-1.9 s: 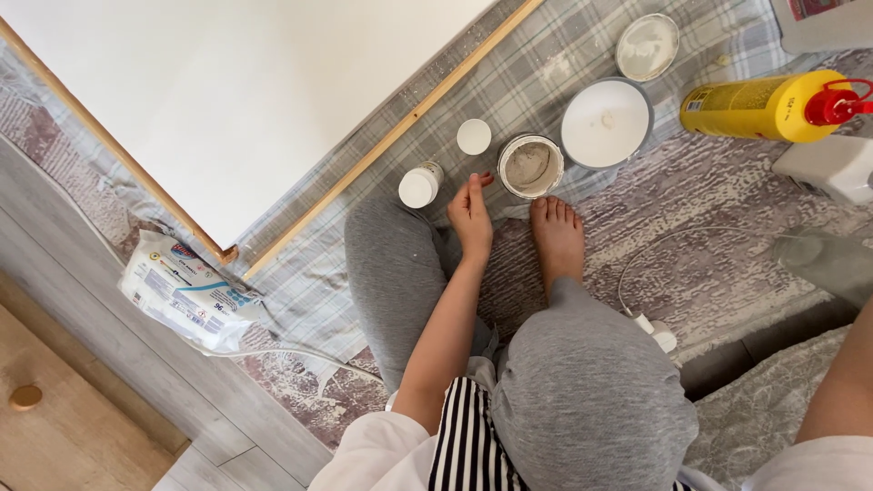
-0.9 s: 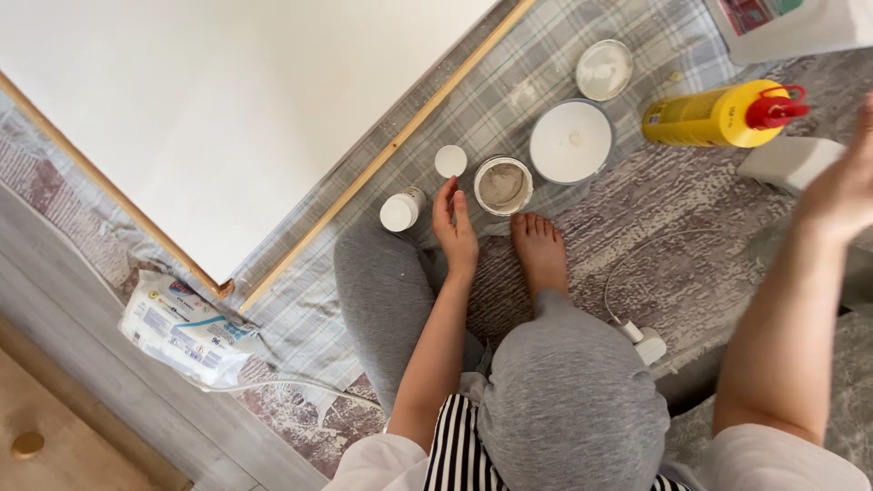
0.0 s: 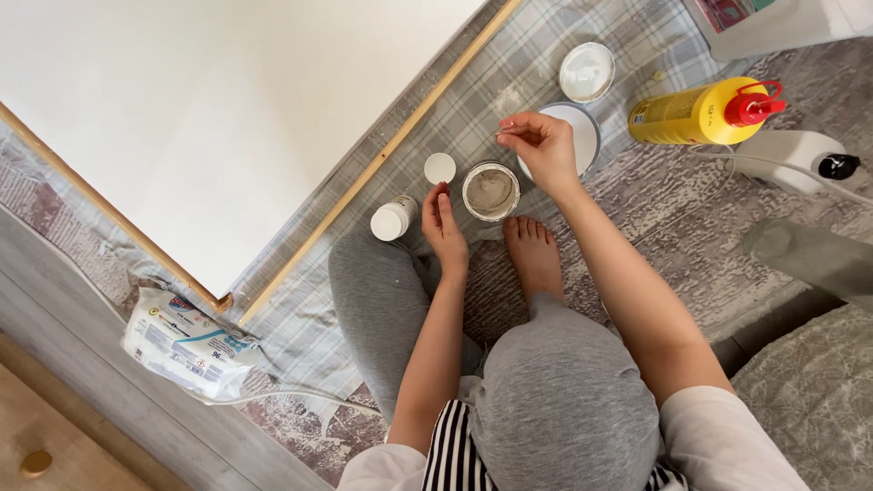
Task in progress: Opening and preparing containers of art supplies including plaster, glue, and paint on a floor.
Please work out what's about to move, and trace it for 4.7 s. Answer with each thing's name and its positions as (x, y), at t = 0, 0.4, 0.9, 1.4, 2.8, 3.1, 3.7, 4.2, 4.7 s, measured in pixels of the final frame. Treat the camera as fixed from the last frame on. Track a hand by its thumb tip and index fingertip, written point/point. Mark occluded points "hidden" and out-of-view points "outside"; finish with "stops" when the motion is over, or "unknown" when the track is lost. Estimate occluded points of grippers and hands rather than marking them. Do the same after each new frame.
white baby powder bottle with duck label: (396, 215) (396, 215) (396, 215) (394, 207) (484, 168) (474, 188) (551, 199) (536, 182) (508, 188)
small white inner bottle cap: (387, 224) (387, 224) (387, 224) (385, 215) (423, 196) (416, 193) (402, 186) stops
left hand: (441, 196)/(441, 183) (441, 195)/(444, 190) (458, 201)/(449, 188) (406, 222)/(378, 197) (435, 208)/(418, 184) (474, 205)/(430, 154) (572, 238)/(537, 176) (512, 208)/(456, 152) (507, 206)/(459, 152)
right hand: (502, 137)/(503, 126) (493, 122)/(502, 127) (505, 136)/(503, 119) (513, 163)/(512, 143) (467, 192)/(488, 141) (468, 213)/(476, 158) (599, 198)/(572, 167) (557, 198)/(584, 152) (521, 207)/(544, 158)

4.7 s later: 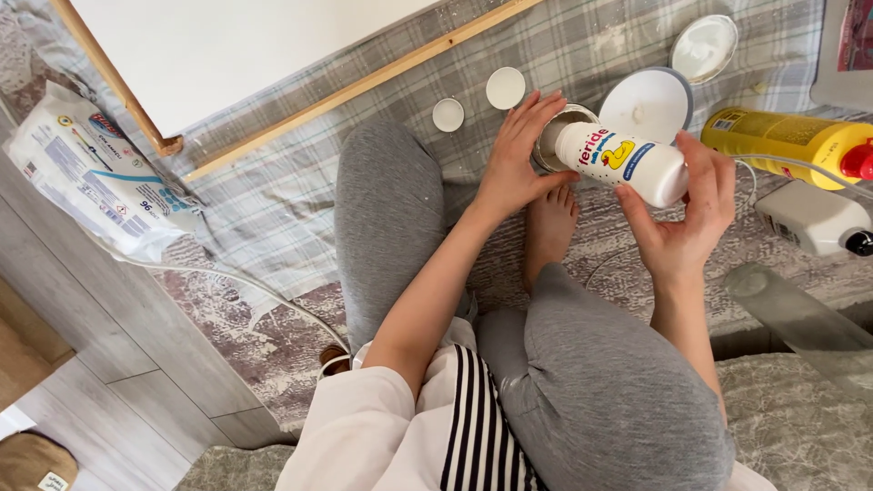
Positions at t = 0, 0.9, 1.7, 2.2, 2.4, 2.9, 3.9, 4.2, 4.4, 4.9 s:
white baby powder bottle with duck label: (621, 160) (593, 158) (581, 157) (579, 159) (583, 153) (575, 163) (655, 168) (659, 170) (639, 156) (636, 146)
small white inner bottle cap: (447, 115) (447, 115) (447, 115) (447, 115) (447, 115) (447, 115) (491, 116) (510, 116) (576, 114) (594, 120)
left hand: (577, 182)/(565, 103) (571, 185)/(554, 99) (565, 189)/(554, 101) (560, 186)/(553, 101) (561, 187)/(553, 101) (557, 184)/(554, 103) (458, 135)/(455, 103) (520, 133)/(509, 102) (571, 132)/(564, 102) (591, 138)/(579, 99)
right hand: (616, 185)/(678, 144) (579, 192)/(614, 138) (576, 186)/(607, 132) (577, 188)/(602, 135) (577, 190)/(603, 137) (574, 192)/(596, 137) (717, 166)/(671, 139) (707, 161)/(651, 132) (700, 165)/(660, 128) (694, 170)/(681, 128)

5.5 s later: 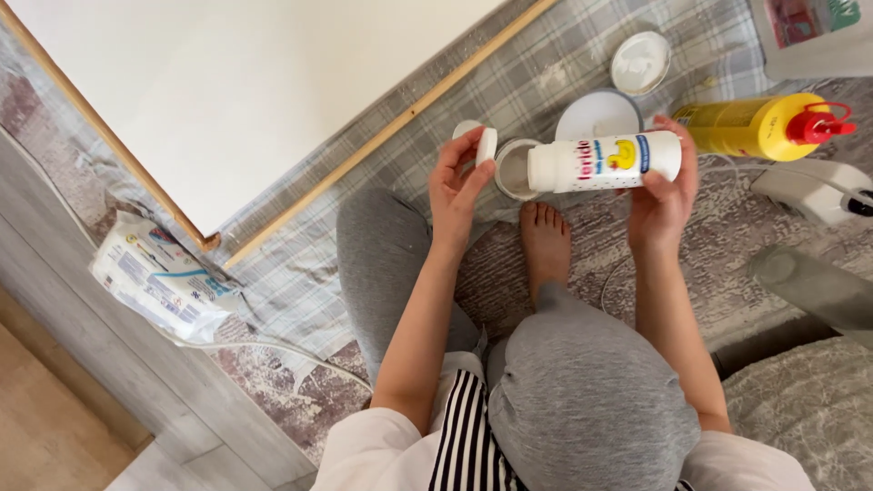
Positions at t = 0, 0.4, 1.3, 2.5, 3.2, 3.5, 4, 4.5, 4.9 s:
white baby powder bottle with duck label: (604, 162) (557, 178) (545, 176) (567, 180) (591, 179) (589, 181) (519, 201) (533, 207) (579, 193)
small white inner bottle cap: (486, 147) (482, 152) (483, 154) (483, 154) (485, 156) (485, 155) (486, 156) (488, 159) (511, 174)
left hand: (491, 164)/(485, 132) (485, 164)/(471, 137) (488, 166)/(475, 140) (489, 167)/(474, 139) (491, 167)/(476, 139) (491, 168)/(476, 140) (493, 169)/(478, 141) (493, 172)/(477, 141) (502, 185)/(507, 154)
right hand: (655, 176)/(663, 127) (566, 202)/(589, 148) (548, 205)/(561, 149) (583, 208)/(613, 162) (634, 185)/(635, 149) (621, 199)/(644, 154) (529, 245)/(492, 220) (540, 252)/(518, 222) (603, 226)/(644, 184)

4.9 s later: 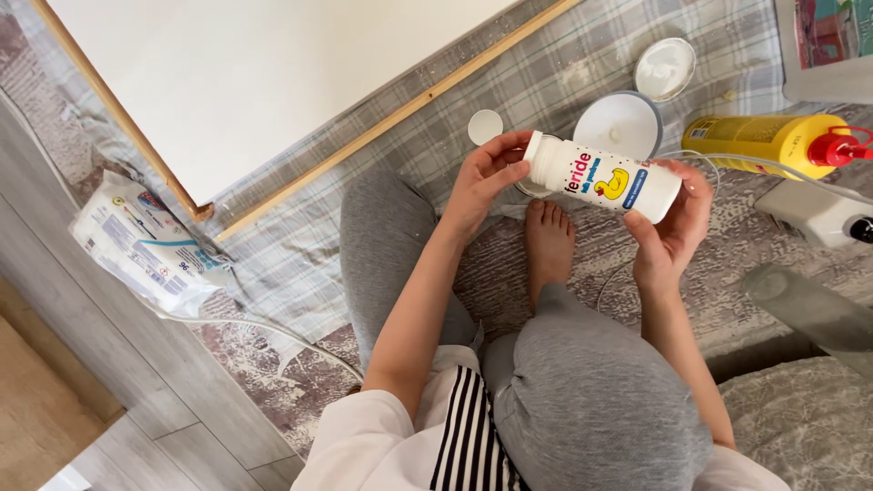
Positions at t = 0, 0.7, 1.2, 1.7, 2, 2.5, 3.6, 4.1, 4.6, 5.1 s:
white baby powder bottle with duck label: (604, 179) (609, 183) (594, 170) (597, 157) (567, 169) (566, 176) (595, 176) (701, 18) outside outside
small white inner bottle cap: (532, 155) (541, 165) (546, 150) (546, 128) hidden hidden hidden hidden hidden hidden
white round outer bottle cap: (486, 127) (486, 127) (486, 127) (495, 126) (502, 151) (506, 146) (590, 157) (714, 4) outside outside
left hand: (524, 164)/(530, 134) (538, 190)/(548, 142) (529, 180)/(563, 113) (491, 149)/(493, 108) (505, 175)/(520, 119) (526, 144)/(527, 144) (573, 200)/(612, 170) (688, 35)/outside (682, 60)/outside (474, 121)/(470, 95)
right hand: (627, 214)/(674, 173) (635, 215)/(669, 174) (656, 178)/(623, 176) (639, 182)/(643, 159) (602, 193)/(629, 155) (581, 218)/(622, 166) (632, 152)/(587, 175) (722, 168)/(669, 140) (717, 154)/(670, 136) (589, 72)/(581, 77)

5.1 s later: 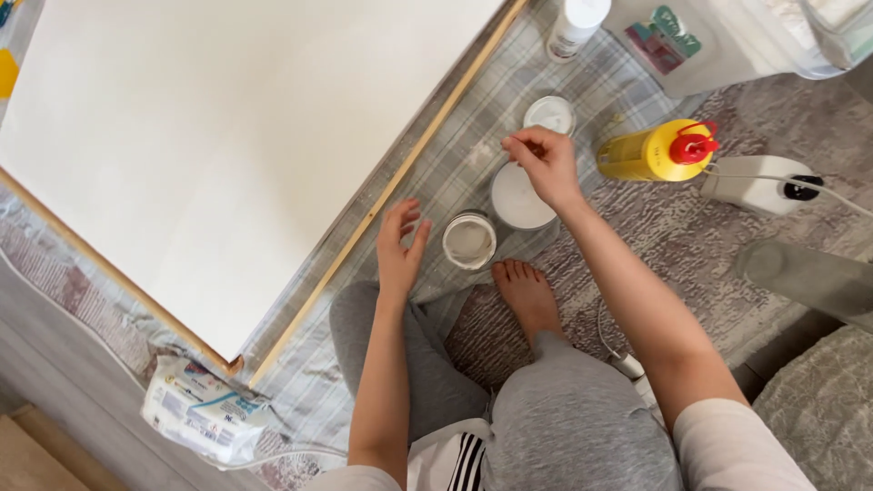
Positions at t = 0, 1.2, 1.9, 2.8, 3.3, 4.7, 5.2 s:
square white bottle with black flip cap: (758, 184) (758, 184) (758, 184) (758, 184) (758, 184) (717, 256) (577, 305)
left hand: (427, 221)/(417, 201) (432, 236)/(421, 218) (435, 236)/(422, 218) (434, 243)/(425, 220) (434, 250)/(430, 223) (418, 267)/(405, 255) (516, 295)/(517, 273)
right hand: (510, 141)/(506, 144) (459, 151)/(493, 104) (516, 125)/(496, 128) (495, 168)/(487, 154) (640, 202)/(668, 190) (704, 263)/(780, 250) (586, 325)/(626, 267)

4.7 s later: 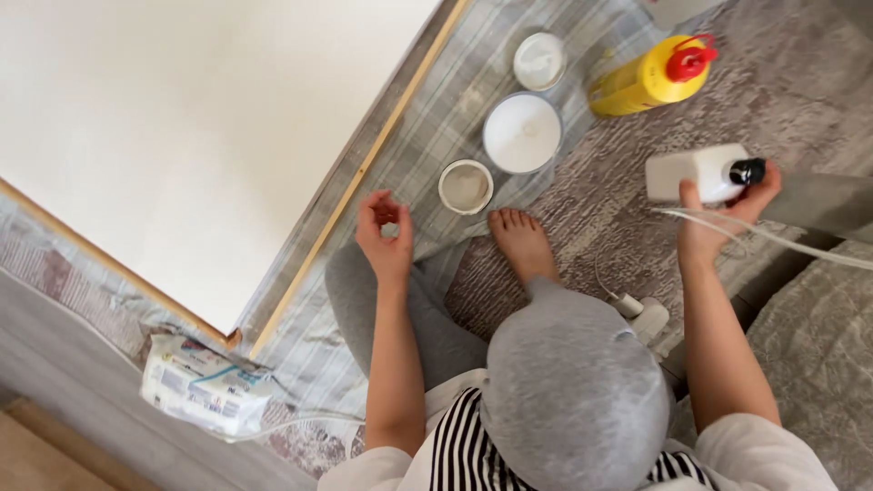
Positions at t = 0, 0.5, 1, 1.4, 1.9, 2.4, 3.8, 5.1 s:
square white bottle with black flip cap: (700, 176) (565, 226) (502, 239) (486, 247) (481, 247) (488, 243) (377, 221) (423, 146)
left hand: (404, 205)/(389, 193) (504, 230)/(504, 211) (458, 218)/(500, 204) (453, 229)/(493, 214) (454, 232)/(500, 215) (461, 229)/(489, 199) (381, 243)/(347, 208) (453, 185)/(393, 125)
right hand: (687, 187)/(760, 166) (573, 251)/(610, 190) (521, 244)/(515, 196) (499, 252)/(484, 219) (482, 245)/(469, 214) (491, 227)/(472, 210) (504, 177)/(483, 148) (432, 189)/(433, 118)

